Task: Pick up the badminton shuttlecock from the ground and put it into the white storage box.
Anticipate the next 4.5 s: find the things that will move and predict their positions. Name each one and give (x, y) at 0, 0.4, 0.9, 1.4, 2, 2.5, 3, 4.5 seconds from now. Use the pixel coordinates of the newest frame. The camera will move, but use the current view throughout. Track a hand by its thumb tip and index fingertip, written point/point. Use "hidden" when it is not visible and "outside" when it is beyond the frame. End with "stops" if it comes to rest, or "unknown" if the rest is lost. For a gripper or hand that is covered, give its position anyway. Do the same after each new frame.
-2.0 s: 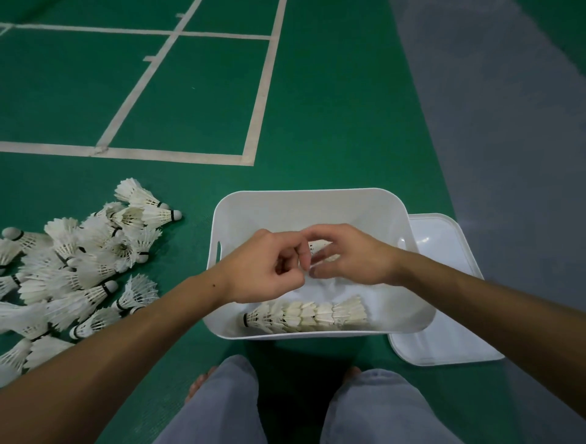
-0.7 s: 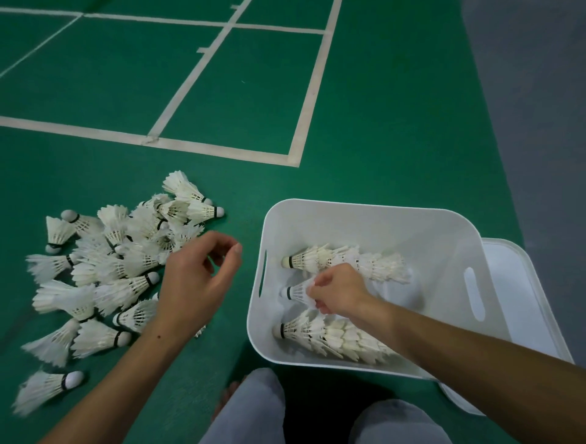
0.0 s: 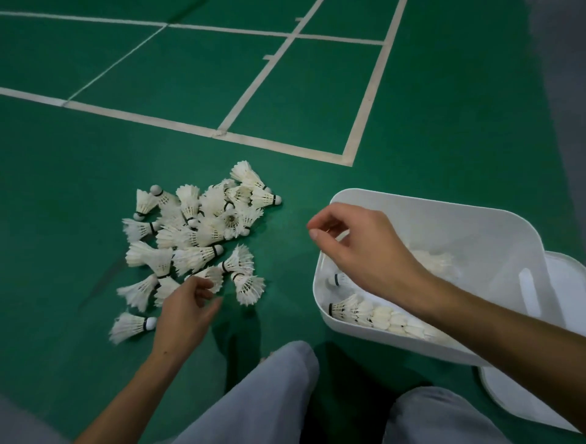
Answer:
white shuttlecock: (247, 287) (240, 284) (252, 279) (262, 235) (390, 270) (370, 276) (380, 271) hidden
white shuttlecock: (239, 261) (239, 261) (247, 255) (237, 222) (342, 195) (371, 195) (385, 213) (372, 283)
white shuttlecock: (211, 276) (211, 276) (215, 284) (221, 295) (308, 270) (330, 252) hidden hidden
left hand: (221, 299)/(211, 287) (223, 297)/(223, 247) (236, 270)/(234, 254) (242, 246)/(233, 235) (341, 224)/(334, 212) (360, 224)/(360, 205) (371, 237)/(372, 223) (401, 218)/(399, 228)
right hand: (315, 230)/(310, 229) (240, 292)/(240, 280) (246, 291)/(245, 283) (263, 244)/(262, 237) (399, 266)/(395, 254) (377, 277)/(373, 266) (408, 247)/(405, 233) (381, 279)/(386, 280)

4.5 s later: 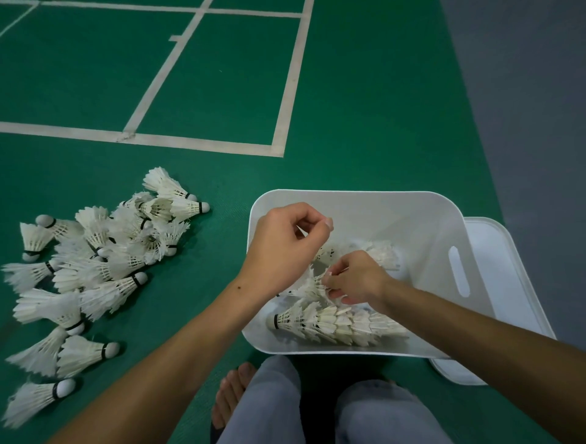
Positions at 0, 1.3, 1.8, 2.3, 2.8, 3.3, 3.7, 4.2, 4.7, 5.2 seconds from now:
white shuttlecock: hidden (355, 287) (344, 288) (339, 295) hidden hidden hidden hidden hidden hidden
white shuttlecock: (36, 399) (36, 399) (36, 399) (36, 399) (36, 399) (38, 396) (63, 371) (40, 367) (189, 300) (300, 302)
white shuttlecock: (39, 353) (39, 353) (39, 353) (39, 353) (39, 353) (39, 353) (34, 340) (8, 319) (192, 234) (317, 256)
white shuttlecock: (66, 311) (66, 311) (66, 311) (66, 311) (66, 311) (66, 311) (61, 310) (104, 312) (279, 232) (378, 280)
left hand: (327, 221)/(326, 232) (310, 296)/(310, 264) (313, 300)/(340, 257) (332, 277)/(330, 266) (117, 360)/(116, 353) (63, 379)/(16, 374) (45, 347)/(46, 355) (5, 335)/(11, 340) (179, 256)/(180, 262) (319, 257)/(313, 262)
right hand: (324, 280)/(329, 280) (369, 284)/(370, 288) (345, 295)/(347, 292) (349, 266)/(347, 266) (124, 333)/(121, 322) (100, 346)/(74, 338) (96, 328)/(79, 330) (104, 306)/(109, 303) (298, 234)/(304, 236) (399, 284)/(404, 286)

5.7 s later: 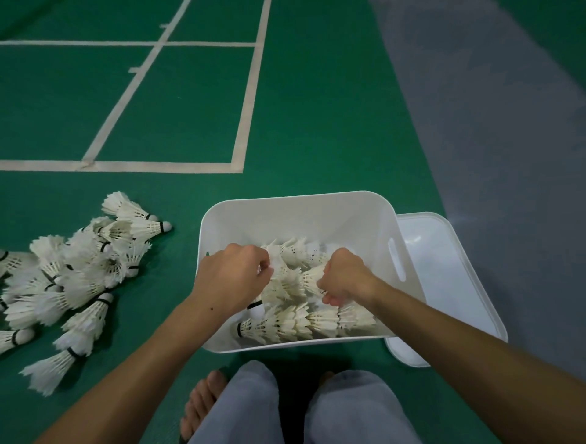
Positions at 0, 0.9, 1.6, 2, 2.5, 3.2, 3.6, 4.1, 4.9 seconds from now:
white shuttlecock: (255, 305) hidden hidden hidden (285, 281) (357, 286) (346, 286) (343, 286) hidden
white shuttlecock: (274, 258) (297, 257) (336, 290) (328, 292) (334, 294) hidden hidden hidden hidden
left hand: (270, 258)/(266, 263) (289, 258)/(287, 259) (282, 262)/(281, 254) (290, 264)/(286, 252) (296, 270)/(298, 256) (320, 293)/(321, 264) (339, 303)/(337, 265) (335, 288)/(334, 258) (59, 375)/(50, 368)
right hand: (328, 287)/(329, 286) (304, 268)/(292, 243) (348, 292)/(353, 285) (331, 296)/(332, 290) (317, 270)/(322, 245) (372, 278)/(379, 280) (352, 289)/(357, 281) (352, 294)/(358, 289) (130, 273)/(131, 273)

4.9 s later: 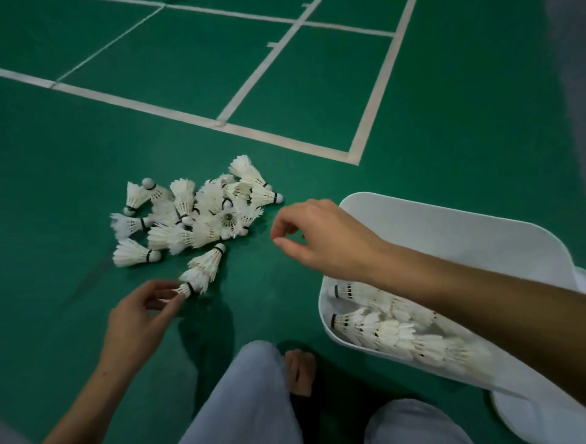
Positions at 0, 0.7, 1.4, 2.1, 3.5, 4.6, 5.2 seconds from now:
white shuttlecock: (182, 291) (200, 283) (242, 290) (290, 300) (296, 281) (315, 284) (312, 263)
white shuttlecock: (210, 261) (212, 248) (270, 213) (322, 212) (394, 238) hidden hidden
white shuttlecock: (196, 278) (196, 263) (245, 240) (290, 242) (325, 220) (369, 252) (405, 233)
white shuttlecock: (265, 197) (285, 193) (321, 187) (358, 260) stops
left hand: (184, 302)/(181, 294) (214, 259)/(194, 252) (267, 240)/(243, 221) (318, 245)/(289, 216) (338, 234)/(318, 213) (364, 271)/(381, 224) (355, 224)/(344, 189)
right hand: (278, 238)/(277, 238) (255, 213)/(248, 205) (324, 185)/(335, 188) (372, 261)/(374, 270) (391, 244)/(394, 247) (386, 240)/(366, 213) (425, 238)/(426, 238)

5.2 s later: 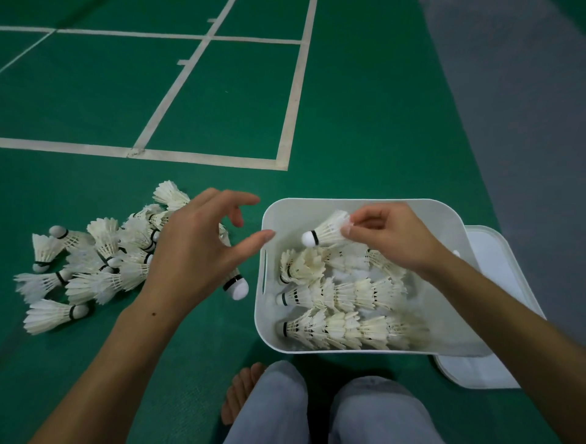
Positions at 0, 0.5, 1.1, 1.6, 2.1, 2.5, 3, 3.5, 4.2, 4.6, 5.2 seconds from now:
white shuttlecock: (233, 282) (241, 284) (296, 278) (358, 253) (338, 266) (340, 268) hidden hidden hidden hidden hidden
white shuttlecock: (327, 230) (319, 262) hidden hidden hidden hidden hidden hidden hidden hidden hidden
white shuttlecock: hidden hidden (213, 230) (213, 230) (213, 230) (213, 230) (213, 230) (201, 228) (205, 198) (205, 198) (245, 179)
white shuttlecock: hidden hidden (183, 246) (183, 246) (183, 246) (183, 246) (183, 246) (183, 246) (170, 224) (160, 236) (210, 238)
left hand: (270, 234)/(255, 202) (263, 223)/(258, 226) (337, 231)/(328, 223) (322, 271)/(324, 251) (316, 274)/(319, 244) (318, 240)/(322, 229) (177, 247)/(162, 238) (161, 225)/(156, 211) (155, 207)/(153, 213) (145, 222)/(145, 218) (174, 231)/(179, 222)
right hand: (345, 231)/(347, 231) (325, 265)/(327, 266) (313, 277)/(300, 254) (361, 253)/(366, 251) (338, 277)/(346, 270) (346, 248)/(348, 242) (223, 214)/(219, 215) (220, 223)/(202, 228) (226, 194)/(218, 196) (222, 200)/(217, 200) (264, 188)/(264, 189)

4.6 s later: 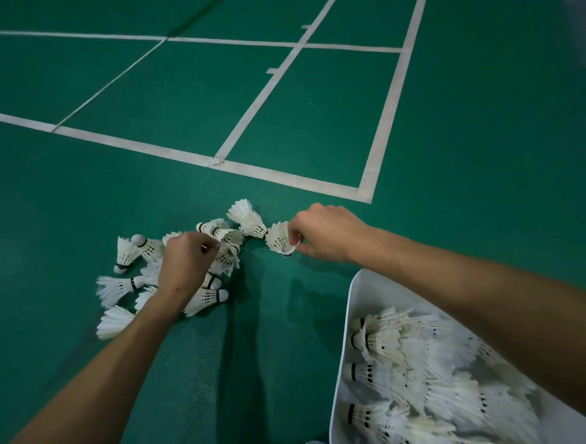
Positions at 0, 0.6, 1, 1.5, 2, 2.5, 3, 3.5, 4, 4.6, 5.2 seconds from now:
white shuttlecock: (281, 238) (351, 260) (525, 371) (479, 370) (517, 388) (529, 410) (481, 374) hidden hidden hidden hidden
white shuttlecock: (226, 257) (281, 291) (401, 337) (423, 360) (432, 359) (424, 352) (414, 338) hidden hidden hidden hidden
white shuttlecock: (248, 219) (248, 219) (248, 219) (248, 219) (248, 219) (248, 219) (248, 219) (248, 219) (248, 219) (250, 220) (291, 220)
pair of white shuttlecocks: (221, 232) (221, 232) (221, 232) (221, 232) (221, 232) (221, 232) (221, 232) (221, 232) (221, 232) (230, 232) (246, 216)
left hand: (215, 248)/(216, 244) (248, 297)/(256, 290) (410, 362)/(408, 355) (446, 351)/(427, 350) (447, 352)/(431, 362) (457, 340)/(444, 356) (424, 369)/(417, 329) (431, 359)/(440, 350) (223, 264)/(224, 258) (242, 221)/(235, 218) (248, 210)/(240, 209)
right hand: (299, 243)/(293, 241) (375, 276)/(373, 275) (543, 381)/(540, 378) (486, 382)/(492, 398) (500, 408)/(507, 358) (545, 428)/(558, 436) (492, 384)/(504, 388) (484, 359)/(482, 346) (302, 257)/(303, 248) (265, 240)/(268, 220) (297, 237)/(295, 195)

